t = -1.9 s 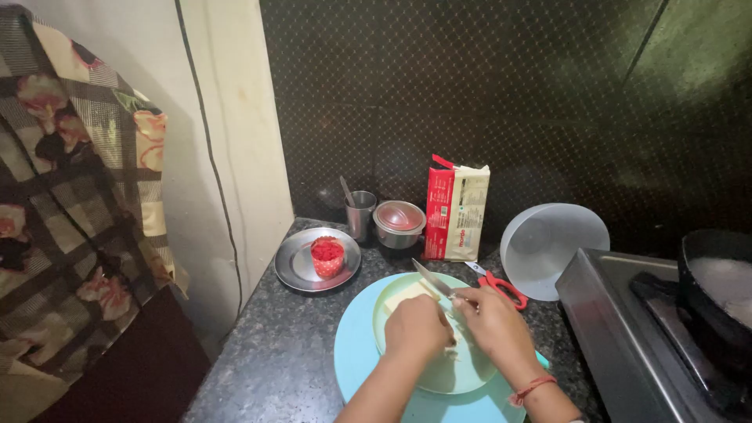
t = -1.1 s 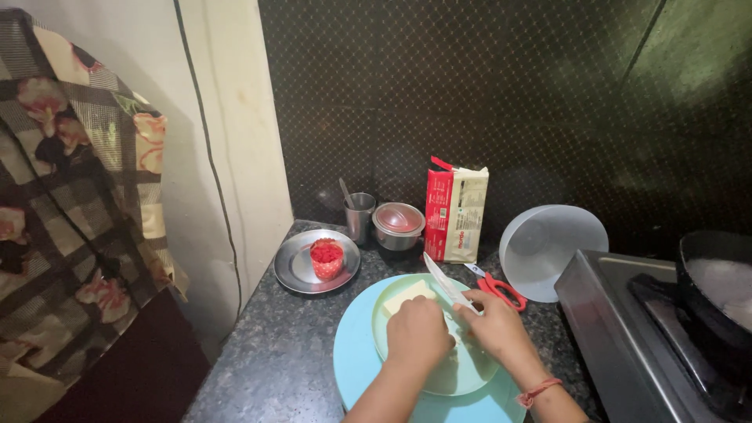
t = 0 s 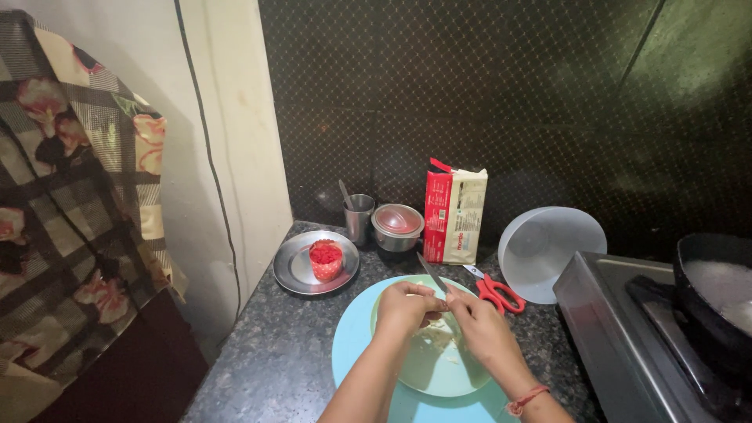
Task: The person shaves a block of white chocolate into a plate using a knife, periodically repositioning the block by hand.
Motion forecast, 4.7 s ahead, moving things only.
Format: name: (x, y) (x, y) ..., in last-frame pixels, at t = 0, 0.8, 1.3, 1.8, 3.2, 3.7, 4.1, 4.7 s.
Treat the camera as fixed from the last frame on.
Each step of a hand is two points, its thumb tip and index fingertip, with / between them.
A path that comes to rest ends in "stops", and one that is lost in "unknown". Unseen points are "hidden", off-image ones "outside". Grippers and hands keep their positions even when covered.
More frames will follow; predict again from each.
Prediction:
white chocolate block: (413, 295) (418, 295) (414, 300) (421, 300) (436, 296) (432, 294) (425, 284) (402, 271)
knife with teal handle: (448, 295) (455, 295) (445, 308) (458, 294) (458, 271) (447, 260) (443, 260) (447, 274)
left hand: (441, 303)/(430, 294) (410, 301)/(415, 295) (400, 311)/(397, 302) (413, 320)/(404, 300) (429, 285)/(433, 298) (430, 283)/(434, 296) (419, 271)/(420, 290) (397, 252)/(392, 273)
right hand: (451, 297)/(449, 288) (449, 308)/(458, 285) (434, 323)/(444, 305) (463, 284)/(461, 309) (439, 295)/(469, 245) (443, 276)/(454, 248) (443, 273)/(444, 253) (450, 294)/(453, 253)

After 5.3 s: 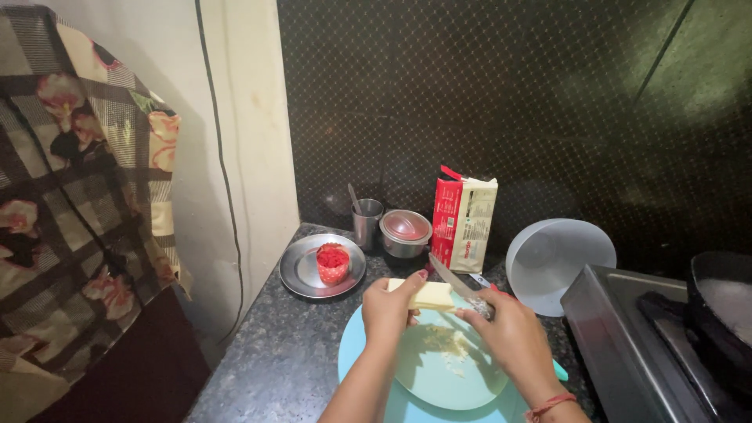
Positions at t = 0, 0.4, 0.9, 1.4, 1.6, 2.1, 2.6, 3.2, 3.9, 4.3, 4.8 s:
white chocolate block: (425, 294) (433, 297) (433, 300) (438, 303) (440, 297) (435, 292) (442, 296) (433, 295) (418, 302) (420, 302) (426, 306)
knife with teal handle: (471, 297) (462, 281) (457, 284) (458, 281) (461, 275) (452, 269) (460, 273) (453, 278) (453, 295) (454, 298) (458, 300)
left hand: (422, 274)/(413, 291) (419, 277)/(419, 282) (411, 281)/(421, 286) (431, 290)/(438, 292) (432, 283)/(432, 289) (429, 277)/(429, 282) (432, 282)/(440, 287) (425, 280)/(420, 287) (403, 281)/(401, 293) (408, 289)/(411, 289) (417, 294)/(421, 292)
right hand: (461, 313)/(472, 299) (464, 299)/(467, 269) (453, 300)/(462, 260) (460, 296)/(463, 259) (464, 287)/(465, 261) (458, 280)/(456, 260) (465, 282)/(465, 259) (454, 288)/(457, 264) (463, 329)/(454, 278) (464, 314)/(455, 290) (455, 317)/(463, 298)

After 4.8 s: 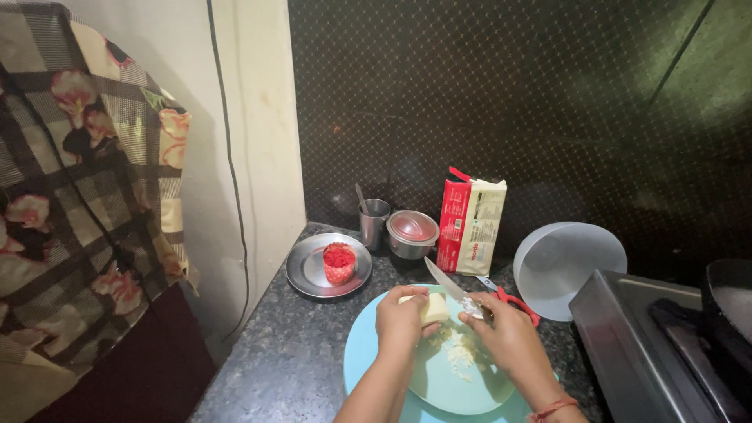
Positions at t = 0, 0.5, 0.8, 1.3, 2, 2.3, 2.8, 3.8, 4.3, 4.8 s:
white chocolate block: (432, 307) (432, 308) (435, 308) (443, 308) (447, 306) (449, 303) (446, 298) (425, 309) stops
knife with teal handle: (465, 301) (469, 298) (471, 297) (468, 284) (465, 285) (464, 282) (463, 284) (468, 318) (469, 322) (469, 324)
left hand: (424, 294)/(428, 292) (429, 300)/(425, 292) (427, 295)/(427, 293) (431, 296)/(438, 302) (438, 294)/(440, 303) (434, 289)/(436, 300) (432, 281)/(434, 291) (413, 290)/(414, 301) (409, 291)/(409, 299) (418, 287)/(416, 296)
right hand: (462, 318)/(470, 300) (484, 328)/(480, 305) (475, 318)/(473, 298) (463, 300)/(475, 264) (466, 298)/(467, 270) (468, 291)/(467, 268) (471, 293)/(470, 284) (474, 323)/(474, 319) (463, 336)/(476, 322) (475, 341)/(475, 325)

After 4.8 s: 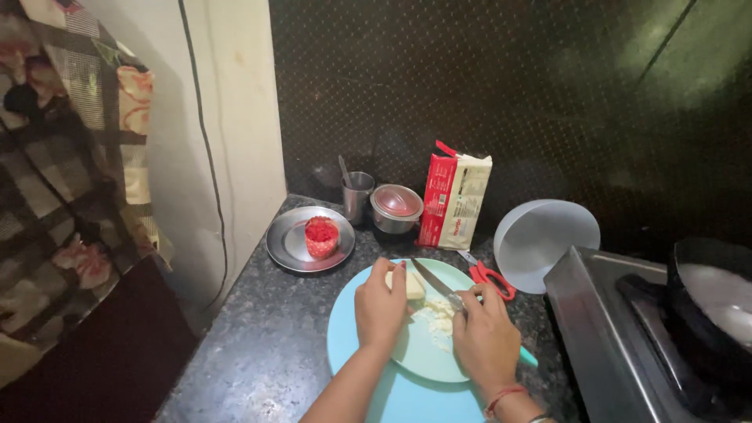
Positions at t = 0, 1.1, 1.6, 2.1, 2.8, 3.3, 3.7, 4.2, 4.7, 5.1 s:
white chocolate block: (409, 284) (413, 277) (422, 289) (425, 290) (421, 278) (408, 281) (410, 284) (432, 284) (439, 288) (440, 291)
knife with teal handle: (454, 297) (453, 273) (438, 265) (436, 271) (438, 270) (440, 280) (443, 279) (453, 259) (462, 247) (462, 249)
left hand: (402, 264)/(400, 273) (405, 256)/(402, 267) (410, 273)/(417, 280) (417, 272)/(422, 279) (412, 255)/(411, 266) (398, 261)/(400, 274) (399, 261)/(401, 275) (417, 275)/(428, 284) (429, 280)/(440, 287) (429, 280)/(435, 288)
right hand: (459, 313)/(459, 297) (459, 282)/(458, 269) (424, 293)/(444, 244) (429, 287)/(442, 253) (434, 287)/(442, 253) (458, 309)/(440, 266) (455, 292)/(448, 272) (440, 280)/(463, 239) (444, 270)/(476, 229) (447, 270)/(476, 232)

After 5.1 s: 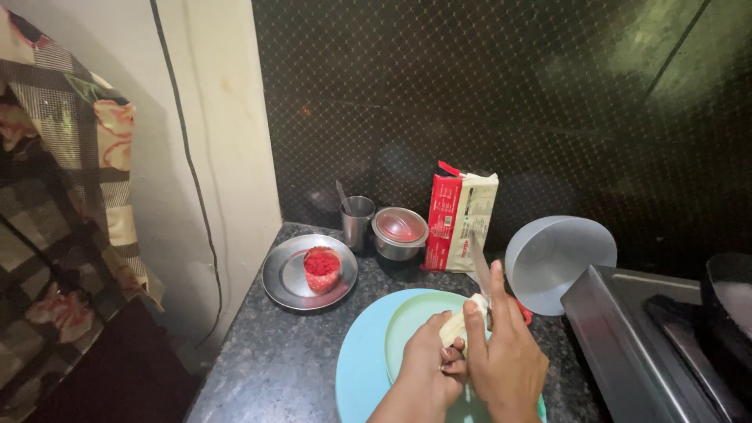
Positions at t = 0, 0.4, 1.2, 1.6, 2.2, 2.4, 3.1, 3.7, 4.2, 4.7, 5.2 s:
white chocolate block: (457, 324) (451, 322) (440, 313) (428, 306) (423, 304) (421, 307) (419, 310) stops
knife with teal handle: (485, 283) (476, 289) (458, 299) (462, 309) (464, 311) (470, 320) (494, 308) (481, 309) (487, 317) (487, 312) (489, 309)
left hand: (444, 311)/(451, 321) (440, 311)/(449, 321) (429, 292)/(432, 308) (421, 285)/(418, 300) (421, 290)/(415, 300) (418, 292)/(415, 302) (413, 295)/(409, 304) (415, 296)/(411, 307) stops
right hand: (470, 306)/(499, 264) (467, 298)/(479, 264) (461, 315)/(457, 288) (455, 341)/(468, 284) (478, 320)/(478, 331) (470, 336)/(479, 323) (476, 320)/(475, 322) (469, 331)/(462, 326) (470, 336)/(469, 332) (476, 331)/(474, 324) (478, 329)/(468, 323)

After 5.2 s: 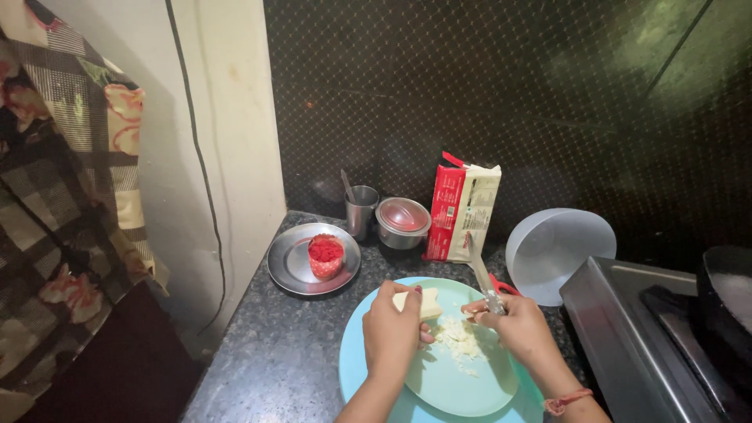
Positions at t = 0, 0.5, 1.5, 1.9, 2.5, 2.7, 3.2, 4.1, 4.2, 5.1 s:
knife with teal handle: (492, 300) (474, 311) (481, 296) (470, 298) (481, 295) (484, 298) (469, 313) (484, 294) (487, 294) (480, 301)
right hand: (481, 320)/(471, 313) (459, 345)/(471, 318) (467, 309)/(470, 308) (458, 324)/(461, 308) (469, 310)/(468, 305) (475, 311)/(471, 310) (459, 347)/(469, 307) (470, 309)/(471, 302) (468, 309)/(476, 309) (469, 322)/(473, 314)

